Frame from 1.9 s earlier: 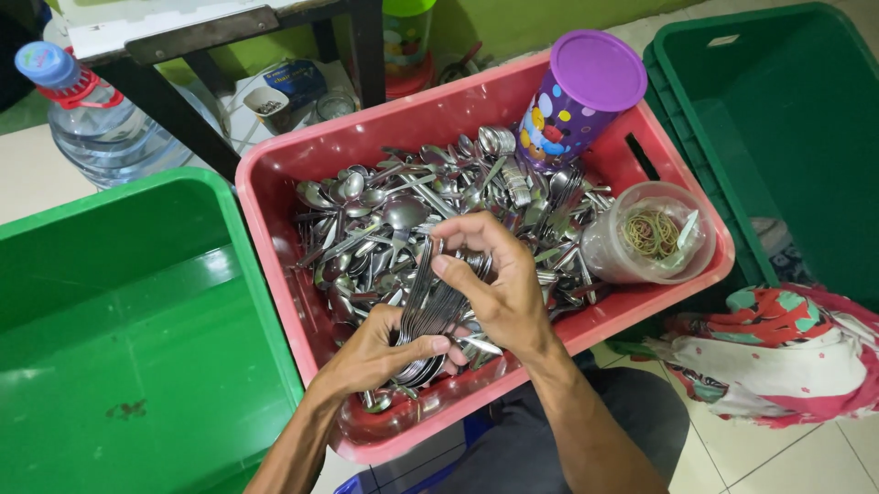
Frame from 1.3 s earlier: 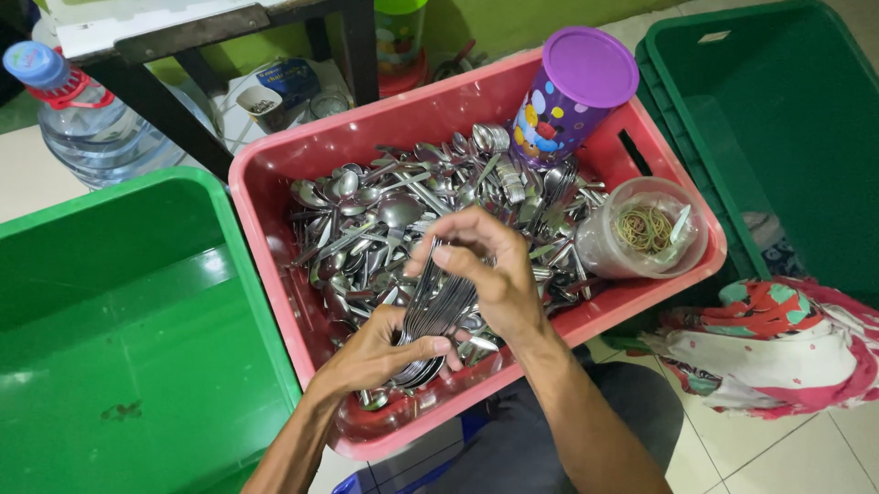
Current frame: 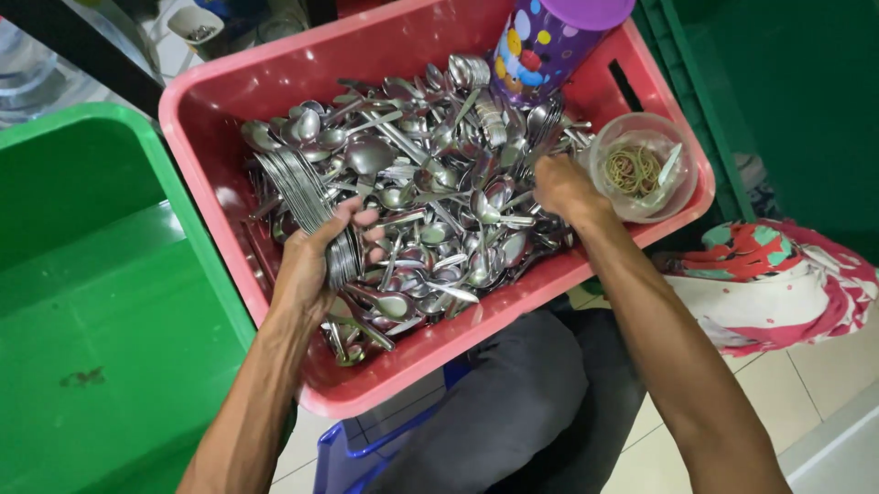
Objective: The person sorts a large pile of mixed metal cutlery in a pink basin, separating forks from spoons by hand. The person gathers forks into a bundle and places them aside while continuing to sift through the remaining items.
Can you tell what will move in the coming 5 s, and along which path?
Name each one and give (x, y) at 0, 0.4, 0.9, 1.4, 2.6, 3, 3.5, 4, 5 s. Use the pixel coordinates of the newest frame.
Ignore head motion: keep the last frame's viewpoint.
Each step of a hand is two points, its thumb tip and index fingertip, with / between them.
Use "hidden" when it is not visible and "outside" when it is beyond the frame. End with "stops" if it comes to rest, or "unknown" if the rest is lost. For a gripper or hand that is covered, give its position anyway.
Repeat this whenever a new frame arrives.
stacked bundle of metal spoons: (316, 213) (295, 212) (305, 211) (332, 210) (316, 218) (334, 205) (321, 214) (339, 202) (373, 222)
left hand: (343, 209)/(355, 203) (327, 207)/(335, 197) (338, 215)/(345, 203) (362, 216)/(376, 209) (340, 204)/(358, 202) (355, 204)/(375, 197) (348, 205)/(363, 196) (369, 212)/(383, 203) (404, 241)/(416, 238)
right hand: (545, 195)/(545, 194) (549, 174)/(554, 173) (534, 175)/(546, 176) (451, 204)/(430, 193) (434, 258)/(440, 261) (407, 211)/(396, 206) (441, 222)/(440, 226) (463, 234)/(451, 238) (377, 174)/(384, 157)

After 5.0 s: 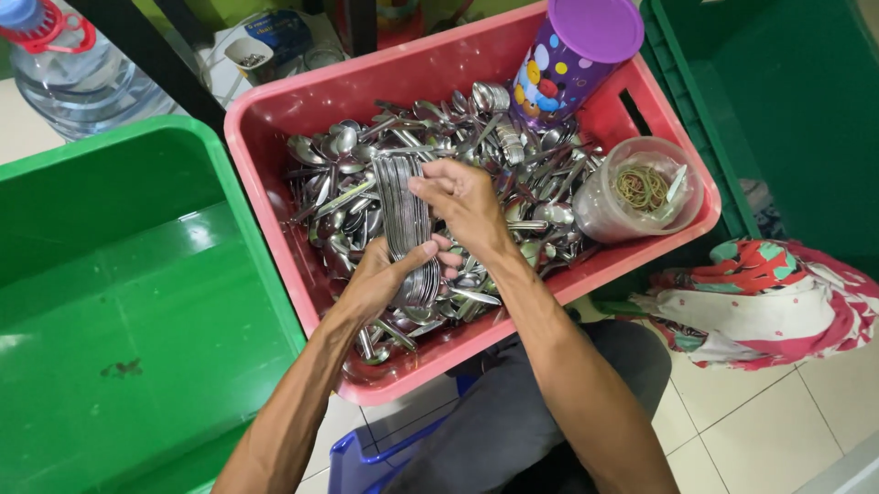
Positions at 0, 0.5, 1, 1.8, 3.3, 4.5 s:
stacked bundle of metal spoons: (408, 226) (451, 259) (453, 238) (453, 241) (421, 228) (448, 242)
left hand: (435, 244)/(445, 243) (442, 253)/(453, 266) (464, 267)/(466, 285) (459, 272)/(457, 291) (417, 223)/(439, 238) (462, 271)/(467, 276)
right hand: (415, 183)/(420, 169) (450, 135)/(444, 190) (471, 127)/(444, 183) (453, 167)/(429, 176) (436, 174)/(427, 174) (462, 135)/(428, 173)

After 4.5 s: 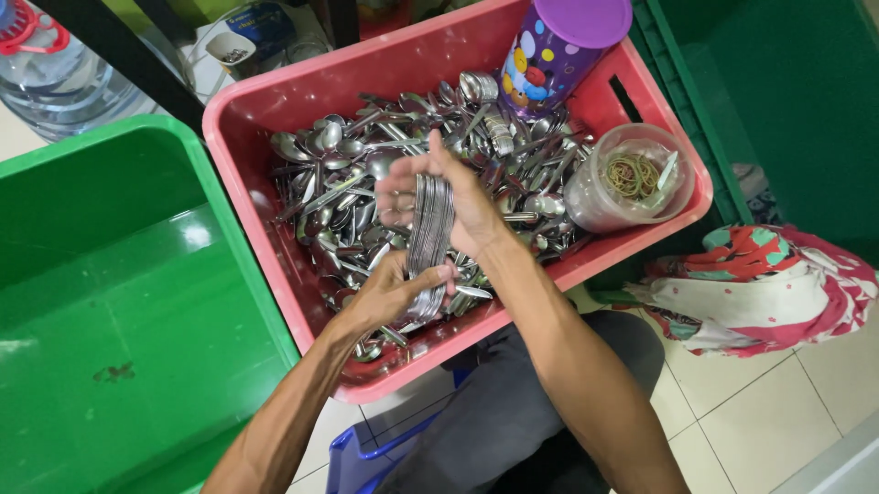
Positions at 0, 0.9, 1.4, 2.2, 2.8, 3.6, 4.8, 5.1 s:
stacked bundle of metal spoons: (430, 240) (402, 225) (391, 218) (334, 199) (355, 208) (353, 195) (359, 197) (315, 191)
left hand: (446, 269)/(451, 274) (431, 245)/(439, 256) (421, 241)/(429, 248) (373, 212)/(377, 228) (387, 228)/(388, 243) (378, 237)/(377, 246) (372, 236)/(371, 244) (332, 199)/(357, 203)
right hand: (437, 131)/(405, 171) (600, 122)/(595, 115) (638, 156)/(641, 160) (362, 193)/(361, 188) (395, 178)/(386, 156) (357, 253)/(378, 262) (391, 247)/(391, 250) (386, 165)/(392, 192)

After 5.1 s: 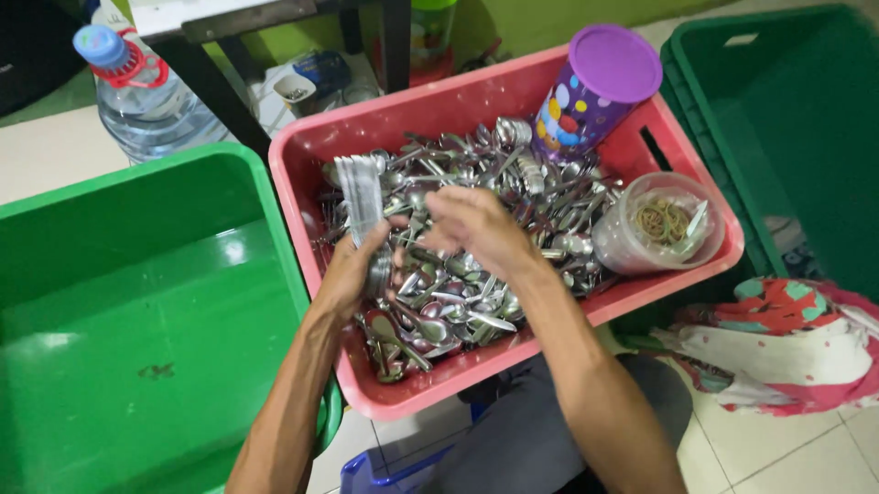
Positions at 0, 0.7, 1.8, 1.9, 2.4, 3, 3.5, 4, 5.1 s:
stacked bundle of metal spoons: (365, 217) (424, 235) (407, 236) (419, 250) (423, 250) (375, 230) (420, 233) (381, 224) (395, 239)
thin rubber band: hidden hidden (412, 223) (414, 226) (424, 237) (424, 252) (416, 234) (407, 214) (398, 226)
left hand: (380, 224)/(400, 230) (419, 264)/(413, 284) (425, 243)/(414, 289) (438, 246)/(424, 295) (428, 250)/(435, 290) (370, 224)/(404, 269) (419, 259)/(405, 297) (382, 220)/(403, 264) (399, 228)/(407, 282)
right hand: (434, 197)/(436, 222) (429, 254)/(415, 253) (423, 224)/(427, 218) (419, 214)/(424, 212) (423, 230)/(425, 232) (465, 196)/(464, 207) (424, 263)/(426, 268) (447, 207)/(444, 227) (416, 261)/(425, 265)

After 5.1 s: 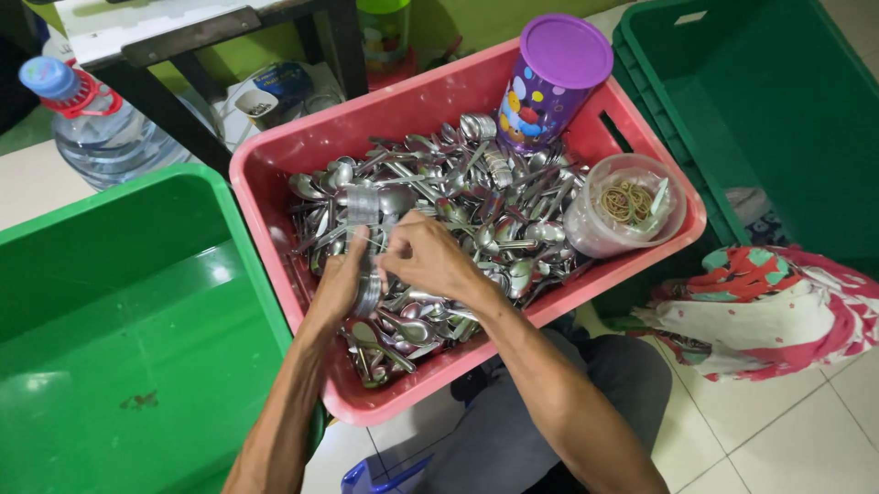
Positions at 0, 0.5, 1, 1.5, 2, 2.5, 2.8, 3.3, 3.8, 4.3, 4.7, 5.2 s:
stacked bundle of metal spoons: (364, 240) (345, 237) (339, 231) (416, 251) (403, 268) (390, 274) (380, 222) (365, 250) (373, 251) (479, 139) (463, 148) (463, 148)
large round metal serving spoon: (396, 200) (396, 200) (396, 200) (396, 200) (396, 200) (396, 200) (396, 200) (396, 200) (396, 200) (396, 200) (396, 200) (409, 216)
thin rubber band: (365, 226) (343, 226) (336, 227) hidden hidden hidden (398, 228) (380, 260) (422, 218) (456, 182) (479, 159) (479, 159)
left hand: (367, 229)/(381, 282) (338, 225)/(370, 267) (319, 220)/(373, 263) (414, 267)/(383, 296) (416, 279)/(383, 307) (369, 275)/(375, 262) (381, 246)/(299, 196) (338, 223)/(338, 206) (343, 225)/(333, 235) (347, 250)/(346, 226) (321, 243)/(327, 215) (318, 224)/(312, 213)
right hand: (386, 260)/(396, 262) (392, 234)/(391, 236) (403, 201)/(399, 213) (432, 222)/(431, 226) (433, 240)/(437, 247) (408, 301)/(420, 275) (408, 247)/(421, 237) (393, 285)/(419, 279) (383, 286)/(394, 254) (473, 169)/(490, 167) (417, 184)/(415, 172) (422, 202)/(420, 204)

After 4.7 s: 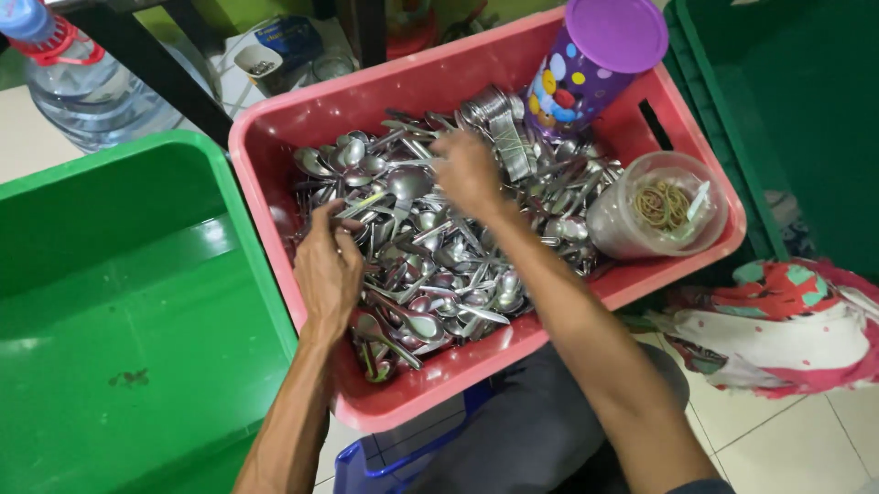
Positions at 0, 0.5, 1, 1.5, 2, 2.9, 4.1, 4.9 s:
large round metal serving spoon: (409, 184) (429, 205) (386, 240) (387, 263) (394, 256) (513, 97) hidden hidden
left hand: (334, 234)/(342, 202) (332, 212)/(325, 199) (392, 245)/(409, 223) (368, 210)/(422, 246) (396, 238)/(409, 229) (331, 214)/(344, 199) (292, 204)/(302, 189) (354, 205)/(373, 216)
right hand: (437, 168)/(435, 153) (441, 188)/(438, 190) (416, 198)/(411, 200) (457, 155)/(463, 170) (475, 151)/(464, 156) (557, 165)/(563, 162) (415, 251)/(414, 240) (374, 236)/(385, 241)

